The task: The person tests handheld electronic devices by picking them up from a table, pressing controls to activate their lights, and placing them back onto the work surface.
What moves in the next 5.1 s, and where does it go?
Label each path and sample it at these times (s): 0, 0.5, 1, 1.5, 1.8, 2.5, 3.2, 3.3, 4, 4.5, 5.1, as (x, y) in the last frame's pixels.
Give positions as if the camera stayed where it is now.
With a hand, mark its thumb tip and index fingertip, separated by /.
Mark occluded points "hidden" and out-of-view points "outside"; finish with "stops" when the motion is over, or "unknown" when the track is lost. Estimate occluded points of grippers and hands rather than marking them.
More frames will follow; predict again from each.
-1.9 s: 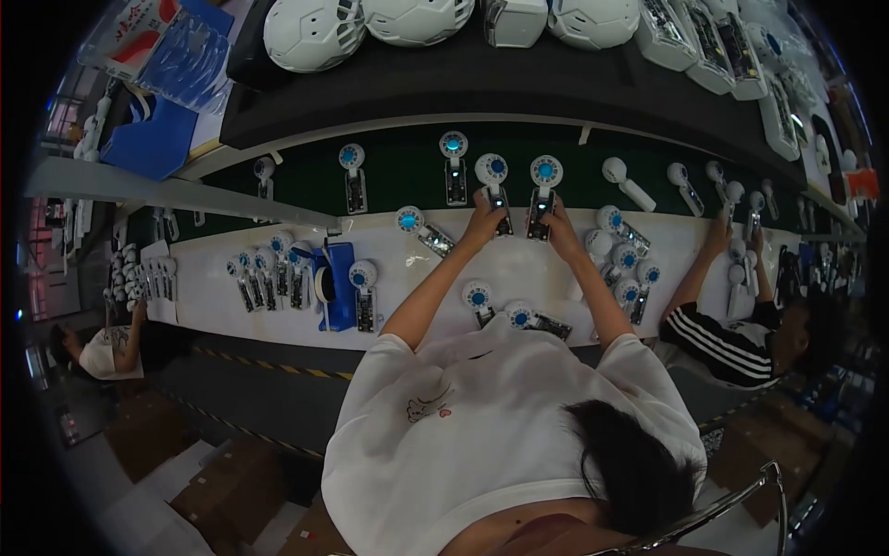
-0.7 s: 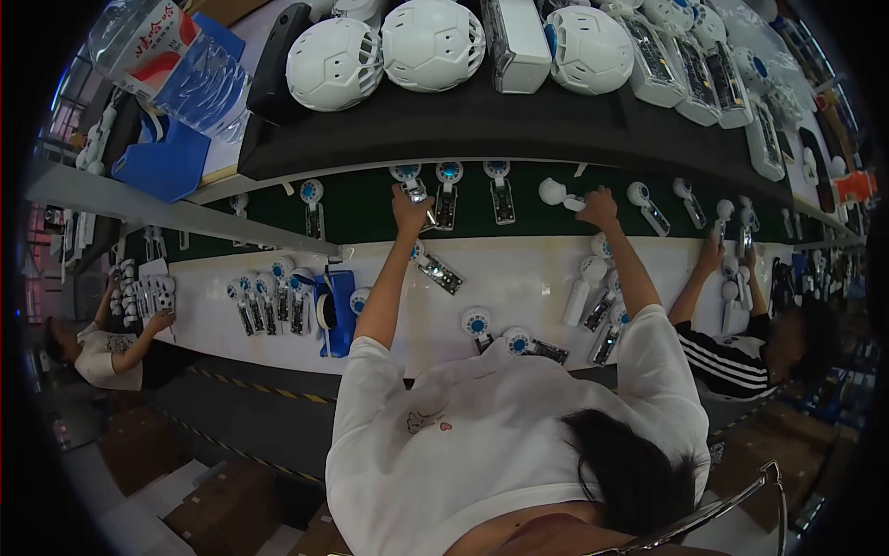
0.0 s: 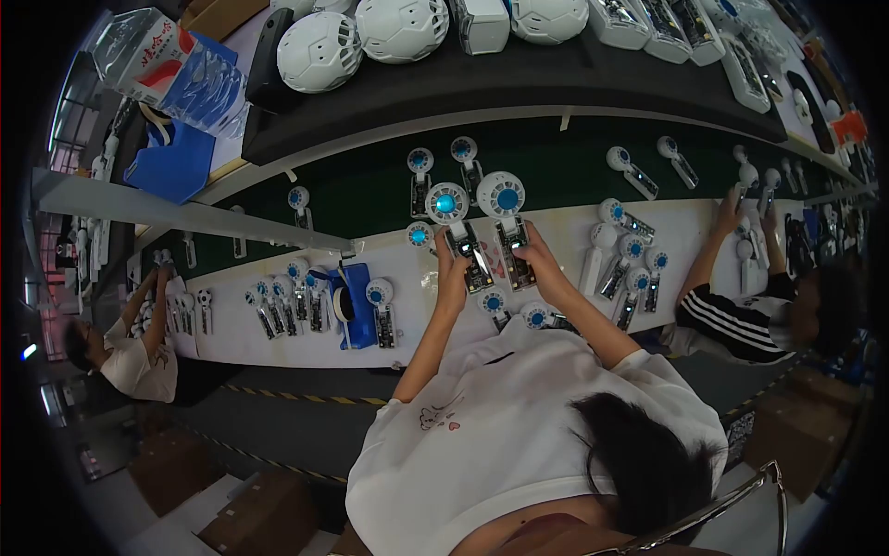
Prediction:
white handheld fan with blue hub: (457, 231) (467, 251) (491, 247) (516, 243) (528, 251) (509, 215) (502, 173) (492, 173) (454, 157) (354, 232) (354, 232)
white handheld fan with blue hub: (510, 227) (518, 243) (534, 243) (552, 236) (559, 240) (541, 215) (538, 187) (548, 180) (545, 161) (529, 145) (529, 145)
white handheld fan with blue hub: (631, 171) (631, 171) (631, 171) (631, 171) (631, 171) (631, 171) (631, 171) (631, 171) (631, 171) (474, 139) (506, 183)
left hand: (468, 260)/(454, 224) (477, 275)/(459, 233) (489, 274)/(472, 228) (492, 268)/(476, 218) (491, 268)/(474, 219) (486, 262)/(470, 221) (484, 239)/(470, 211) (477, 227)/(462, 204) (456, 190)/(432, 178) (456, 239)/(411, 240) (465, 250)/(432, 237)
right hand: (516, 249)/(507, 226) (526, 268)/(516, 234) (536, 268)/(529, 230) (540, 263)/(533, 224) (541, 264)/(535, 223) (536, 263)/(528, 222) (532, 239)/(523, 215) (540, 226)/(534, 207) (545, 182)/(551, 163) (472, 215)/(480, 189) (502, 227)/(496, 220)

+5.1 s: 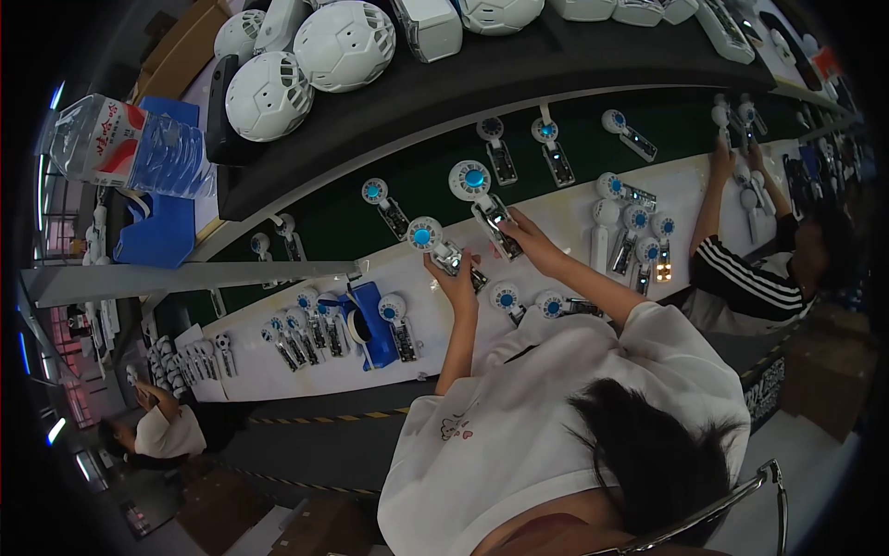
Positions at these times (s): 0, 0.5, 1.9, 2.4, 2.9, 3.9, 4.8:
white handheld fan with blue hub: (440, 250) (484, 265) (522, 294) (534, 299) (528, 297) (436, 189) (311, 273)
white handheld fan with blue hub: (485, 206) (566, 290) (591, 304) (586, 282) (573, 271) (541, 139) (400, 241)
white handheld fan with blue hub: (553, 150) (553, 150) (553, 150) (553, 150) (553, 150) (553, 150) (383, 183)
white handheld fan with blue hub: (628, 133) (628, 133) (628, 133) (628, 133) (628, 133) (628, 133) (468, 159)
left hand: (467, 254)/(432, 246) (490, 276)/(473, 242) (506, 278)/(482, 238) (507, 281)/(482, 237) (503, 281)/(481, 237) (450, 210)/(432, 197) (380, 210)/(353, 210)
right hand: (500, 225)/(493, 218) (543, 259)/(530, 228) (551, 260)/(540, 229) (553, 259)/(543, 227) (549, 261)/(536, 230) (542, 170)/(541, 161) (459, 206)/(464, 175)

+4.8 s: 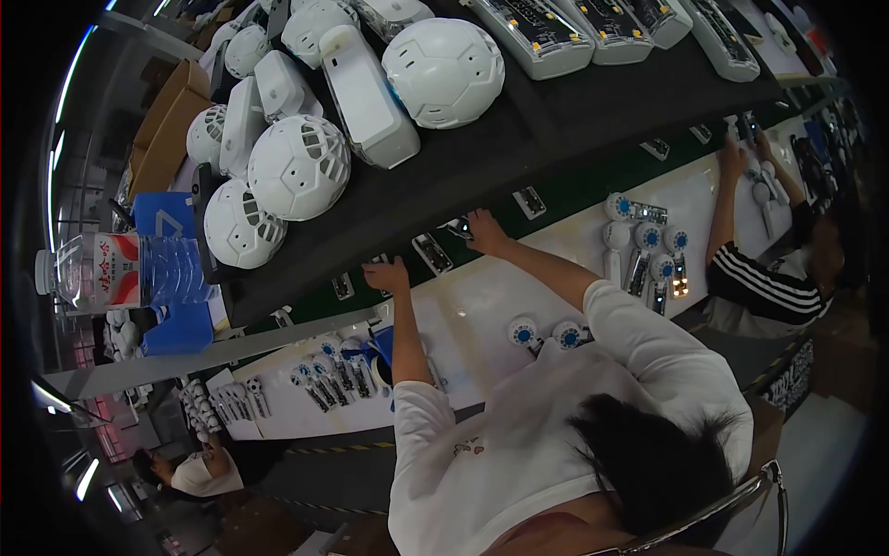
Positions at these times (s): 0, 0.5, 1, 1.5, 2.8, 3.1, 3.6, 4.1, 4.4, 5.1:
white handheld fan with blue hub: (379, 263) (366, 287) (409, 482) (459, 503) (488, 472) (485, 431) (474, 372) (455, 318) (445, 272) (422, 263)
white handheld fan with blue hub: (460, 227) (473, 274) (491, 375) (511, 408) (532, 373) (529, 348) (515, 324) (497, 285) (494, 261) (488, 216)
white handheld fan with blue hub: (654, 146) (654, 146) (654, 146) (654, 146) (654, 146) (654, 146) (654, 146) (654, 146) (654, 146) (509, 203)
left hand: (392, 256)/(365, 258) (402, 262)/(378, 265) (483, 315)/(471, 287) (494, 326)/(478, 293) (504, 333)/(482, 295) (503, 335)/(482, 296) (496, 327)/(474, 293) (480, 309)/(464, 285) (468, 271)/(454, 258) (434, 232)/(395, 236)
right hand: (468, 244)/(470, 212) (494, 275)/(494, 250) (539, 296)/(520, 273) (540, 310)/(524, 284) (551, 317)/(533, 282) (548, 319)/(530, 285) (536, 312)/(521, 283) (516, 291)/(505, 269) (516, 274)/(506, 256) (503, 204)/(512, 191)

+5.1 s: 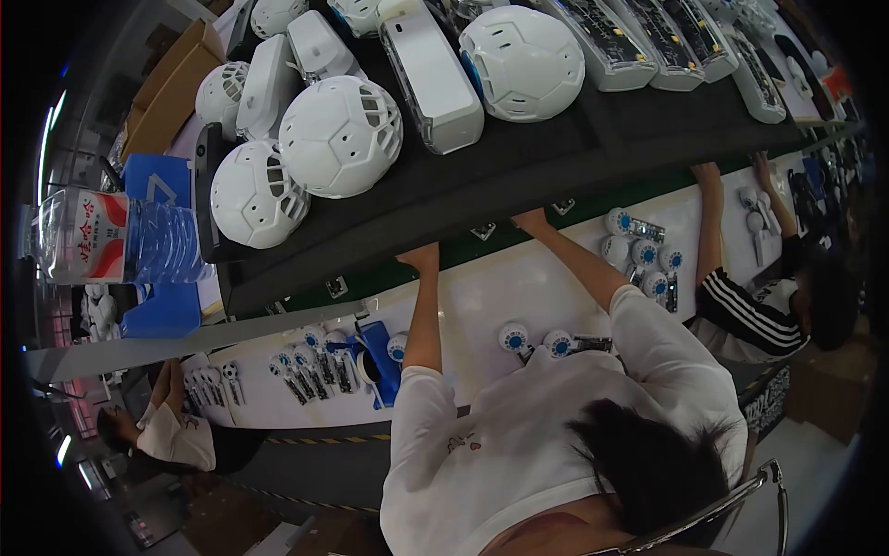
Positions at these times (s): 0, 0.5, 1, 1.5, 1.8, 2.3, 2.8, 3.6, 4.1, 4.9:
white handheld fan with blue hub: (433, 258) (415, 252) stops
white handheld fan with blue hub: (478, 228) (465, 225) (634, 190) (679, 186) (669, 207) stops
white handheld fan with blue hub: (561, 206) (556, 205) (690, 203) (707, 209) stops
white handheld fan with blue hub: (520, 345) (520, 345) (520, 345) (520, 345) (520, 345) (524, 348) (497, 321) (426, 255) stops
white handheld fan with blue hub: (575, 345) (575, 345) (575, 345) (575, 345) (575, 345) (576, 344) (549, 308) (449, 238) stops
white handheld fan with blue hub: (400, 350) (400, 350) (400, 350) (400, 350) (400, 350) (400, 350) (400, 350) (400, 350) (402, 358) (459, 301)
white handheld fan with blue hub: (614, 253) (614, 253) (614, 253) (614, 253) (614, 253) (614, 253) (614, 253) (614, 253) (596, 282) (565, 268)
white handheld fan with blue hub: (640, 263) (640, 263) (640, 263) (640, 263) (640, 263) (640, 263) (640, 263) (640, 263) (642, 273) (607, 274)
left hand: (433, 229)/(394, 229) (472, 219)/(424, 209) (637, 223)/(618, 182) (691, 218)/(684, 185) (654, 238)/(654, 220) (540, 359)/(506, 357) (508, 315)/(482, 309) (448, 268)/(418, 261) (437, 375)/(405, 379) (485, 320)/(462, 310)
right hand: (505, 208)/(515, 195) (537, 210)/(545, 186) (666, 226)/(683, 220) (689, 226)/(701, 223) (671, 267)/(678, 255) (596, 357)/(591, 335) (548, 327)/(557, 308) (590, 313)/(606, 282) (603, 299)/(623, 279) (563, 300)/(577, 276)

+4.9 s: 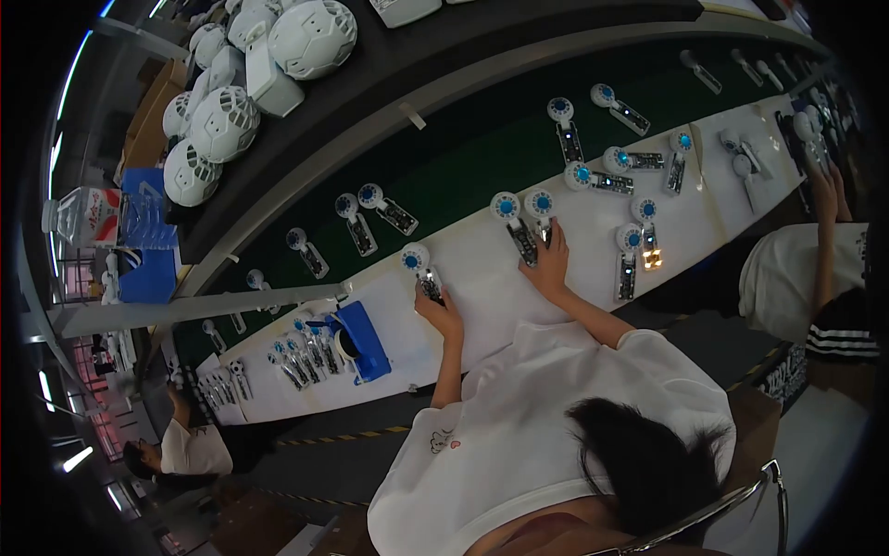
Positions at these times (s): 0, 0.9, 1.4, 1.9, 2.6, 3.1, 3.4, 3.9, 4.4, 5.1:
white handheld fan with blue hub: (424, 274) (336, 234) (336, 234) (336, 234) (336, 234) (336, 234) (336, 234) (336, 234) hidden hidden
white handheld fan with blue hub: (515, 227) (360, 207) (360, 207) (360, 207) (360, 207) (360, 207) (360, 207) (360, 207) (360, 207) hidden
white handheld fan with blue hub: (543, 220) (400, 287) (400, 287) (400, 287) (400, 287) (400, 287) (400, 287) (400, 287) (400, 287) hidden
white handheld fan with blue hub: (565, 129) (565, 129) (532, 134) (520, 230) (516, 289) (488, 284) (479, 287) stops
white handheld fan with blue hub: (618, 108) (606, 102) (590, 105) (560, 215) (552, 273) (535, 272) stops
white handheld fan with blue hub: (628, 259) (628, 259) (628, 259) (628, 259) (628, 259) (628, 259) (629, 251) (620, 263) (506, 294) (430, 318)
white handheld fan with blue hub: (647, 229) (647, 229) (647, 229) (647, 229) (647, 229) (647, 229) (647, 229) (648, 245) (559, 280) (451, 304)
left hand: (445, 288)/(421, 280) (525, 172)/(507, 157) (536, 169)/(510, 154) (526, 270)/(502, 238) (528, 316)/(503, 281) (512, 306)/(475, 288) (579, 309)/(565, 275) (626, 292)/(610, 260) (516, 335)/(496, 298) (430, 357)/(404, 327)
right hand: (525, 262)/(536, 236) (605, 133)/(612, 117) (580, 132)/(589, 107) (567, 250)/(555, 224) (566, 304)/(557, 266) (534, 295)/(549, 270) (624, 260)/(640, 248) (636, 262)/(643, 258) (568, 318)/(557, 290) (463, 340)/(450, 316)

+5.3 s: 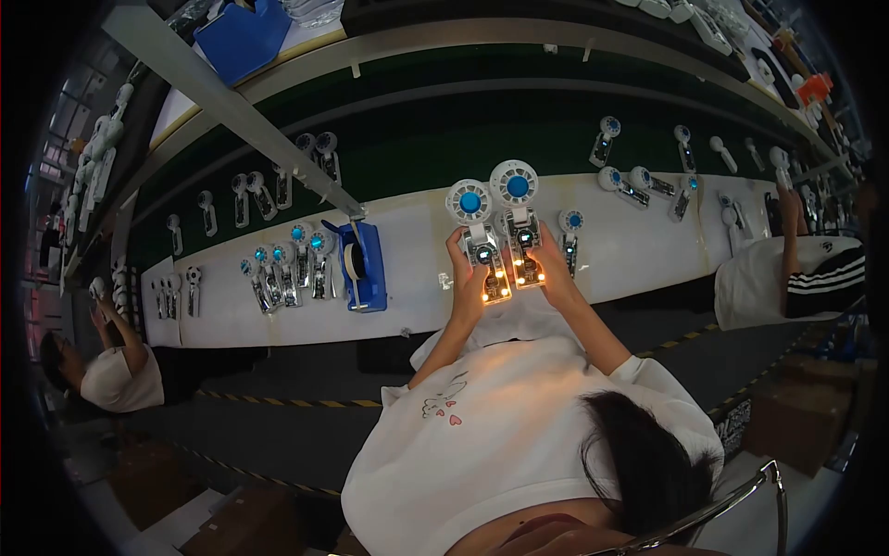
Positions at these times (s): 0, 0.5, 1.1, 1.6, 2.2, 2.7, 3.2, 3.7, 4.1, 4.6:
white handheld fan with blue hub: (478, 236) (480, 234) (485, 233) (484, 226) (480, 211) (453, 154) (451, 138) (410, 141) stops
white handheld fan with blue hub: (520, 220) (522, 217) (525, 218) (523, 211) (513, 203) (548, 159) (527, 145) (516, 147) stops
white handheld fan with blue hub: (604, 140) (604, 140) (604, 140) (604, 140) (604, 140) (604, 140) (604, 140) (465, 159) (447, 177) (467, 203)
white handheld fan with blue hub: (621, 186) (621, 186) (621, 186) (621, 186) (621, 186) (621, 186) (621, 186) (622, 190) (608, 188) (517, 175)
left hand: (483, 266)/(464, 226) (484, 265)/(472, 226) (490, 265)/(472, 225) (490, 262)/(471, 225) (484, 252)/(467, 216) (459, 177)/(438, 160) (451, 158)/(433, 141) (484, 163)/(465, 139) (480, 165)/(460, 157) (483, 197)/(469, 169)
right hand: (528, 249)/(518, 224) (532, 251)/(518, 227) (536, 249)/(521, 228) (535, 244)/(521, 222) (524, 236)/(511, 209) (543, 178)/(544, 171) (524, 160)/(535, 151) (622, 193)/(630, 179) (607, 199)/(619, 189) (532, 190)/(524, 169)

